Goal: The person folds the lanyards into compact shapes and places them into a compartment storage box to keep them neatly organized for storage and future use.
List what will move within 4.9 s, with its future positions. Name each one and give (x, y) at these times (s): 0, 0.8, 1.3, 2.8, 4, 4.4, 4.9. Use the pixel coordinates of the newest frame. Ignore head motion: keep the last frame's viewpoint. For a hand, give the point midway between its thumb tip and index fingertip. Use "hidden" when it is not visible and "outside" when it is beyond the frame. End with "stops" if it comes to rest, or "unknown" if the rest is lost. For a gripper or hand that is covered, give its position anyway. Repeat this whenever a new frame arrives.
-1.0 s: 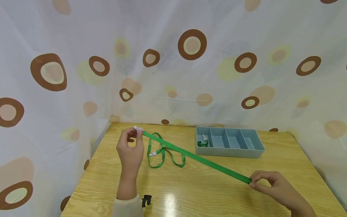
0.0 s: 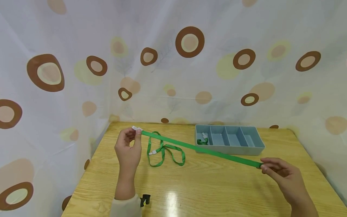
green lanyard with white clip: (196, 148) (201, 152) (195, 163) (192, 165) (193, 161) (193, 162) (189, 158)
left hand: (144, 129) (150, 129) (163, 132) (193, 144) (197, 148) (197, 148) (191, 142)
right hand: (262, 162) (264, 154) (243, 151) (202, 145) (200, 143) (200, 145) (192, 153)

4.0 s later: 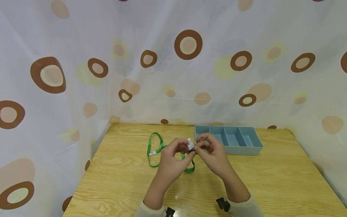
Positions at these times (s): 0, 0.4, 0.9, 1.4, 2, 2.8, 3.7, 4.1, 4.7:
green lanyard with white clip: (192, 160) (193, 162) (188, 157) (186, 152) (182, 150) (185, 147) (187, 147) (189, 151) (190, 147)
left hand: (196, 148) (196, 147) (190, 141) (185, 138) (174, 133) (171, 132) stops
right hand: (199, 143) (199, 144) (191, 153) (188, 159) (196, 161) (203, 159) (213, 158) (215, 156) (217, 156)

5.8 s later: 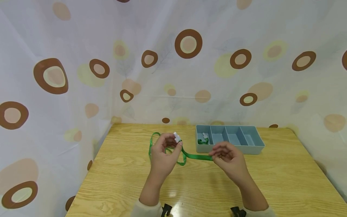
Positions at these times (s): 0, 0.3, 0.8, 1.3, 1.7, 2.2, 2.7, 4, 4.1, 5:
green lanyard with white clip: (191, 156) (194, 158) (193, 162) (195, 159) (196, 159) stops
left hand: (184, 139) (187, 140) (192, 144) (196, 147) (198, 148) (199, 150) stops
right hand: (215, 151) (213, 150) (208, 150) (205, 150) stops

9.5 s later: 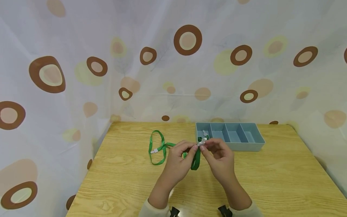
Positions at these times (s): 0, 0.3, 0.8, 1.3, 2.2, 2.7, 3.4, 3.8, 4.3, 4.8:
green lanyard with white clip: (196, 156) (198, 155) (199, 154) (199, 156) (192, 147) (189, 146) (187, 145) (186, 143) stops
left hand: (202, 146) (202, 146) (202, 146) (203, 146) (195, 140) (189, 137) (186, 136) (186, 136) (180, 134) (184, 135)
right hand: (206, 145) (205, 145) (205, 145) (205, 146) (199, 154) (194, 156) (193, 155) (194, 154) (194, 156) (192, 152)

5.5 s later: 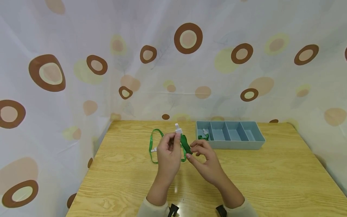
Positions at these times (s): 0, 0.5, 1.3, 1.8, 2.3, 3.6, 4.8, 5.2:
green lanyard with white clip: (184, 143) (185, 147) (189, 149) (186, 145) (188, 144) (193, 147) (196, 147) (195, 145)
left hand: (184, 134) (184, 135) (189, 138) (187, 137) (190, 138) (196, 144) (202, 148) (200, 147)
right hand: (192, 154) (194, 162) (196, 166) (192, 163) (194, 157) (200, 149) stops

